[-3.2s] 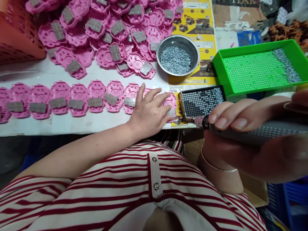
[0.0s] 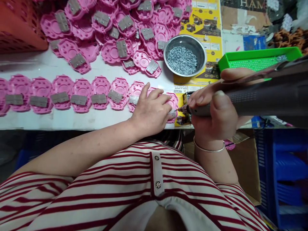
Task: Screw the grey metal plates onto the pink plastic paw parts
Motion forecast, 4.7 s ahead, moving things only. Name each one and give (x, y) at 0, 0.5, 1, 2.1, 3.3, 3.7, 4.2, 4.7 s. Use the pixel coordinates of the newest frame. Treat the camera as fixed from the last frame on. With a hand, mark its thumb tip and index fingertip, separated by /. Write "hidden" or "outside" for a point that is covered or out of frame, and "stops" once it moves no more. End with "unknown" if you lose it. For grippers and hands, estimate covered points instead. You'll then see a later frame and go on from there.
grey electric screwdriver: (255, 98) (273, 105) (297, 117) (297, 112) (268, 118) (267, 117) (264, 116) (280, 123)
grey metal plate: (172, 115) (172, 115) (176, 114) (177, 114) stops
left hand: (171, 112)/(170, 110) (170, 112)/(171, 110) (174, 113)/(173, 111) (175, 120)/(176, 109) (176, 118)/(172, 115) stops

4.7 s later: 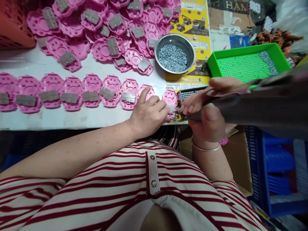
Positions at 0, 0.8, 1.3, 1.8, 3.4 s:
grey electric screwdriver: (253, 106) (268, 88) (260, 101) hidden hidden
left hand: (170, 113)/(165, 111) (171, 116)/(168, 111) (175, 119)/(177, 113) (174, 121)/(172, 114) (169, 114)/(168, 106)
right hand: (205, 116)/(211, 80) (235, 82)/(242, 63) unknown

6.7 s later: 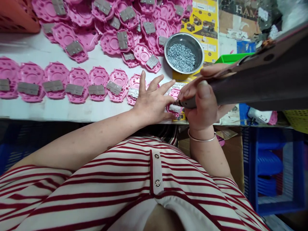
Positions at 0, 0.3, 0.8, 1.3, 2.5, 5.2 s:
grey electric screwdriver: hidden (265, 115) (267, 120) (285, 106) (256, 115) hidden
pink plastic paw part: (154, 95) (154, 95) (155, 99) (158, 102) (156, 99) (155, 101)
left hand: (174, 114)/(173, 105) (166, 110)/(165, 95) (157, 112)/(155, 104) (158, 108)/(157, 106) (156, 104)/(155, 105) (165, 114)/(162, 113)

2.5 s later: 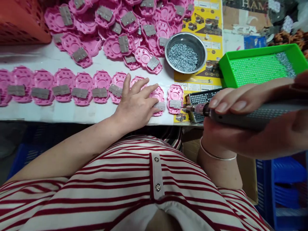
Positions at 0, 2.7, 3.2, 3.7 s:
grey electric screwdriver: (262, 114) hidden hidden (230, 103)
left hand: (158, 105)/(156, 106) (166, 115)/(163, 114) (165, 113)/(163, 116) (158, 107)/(157, 110)

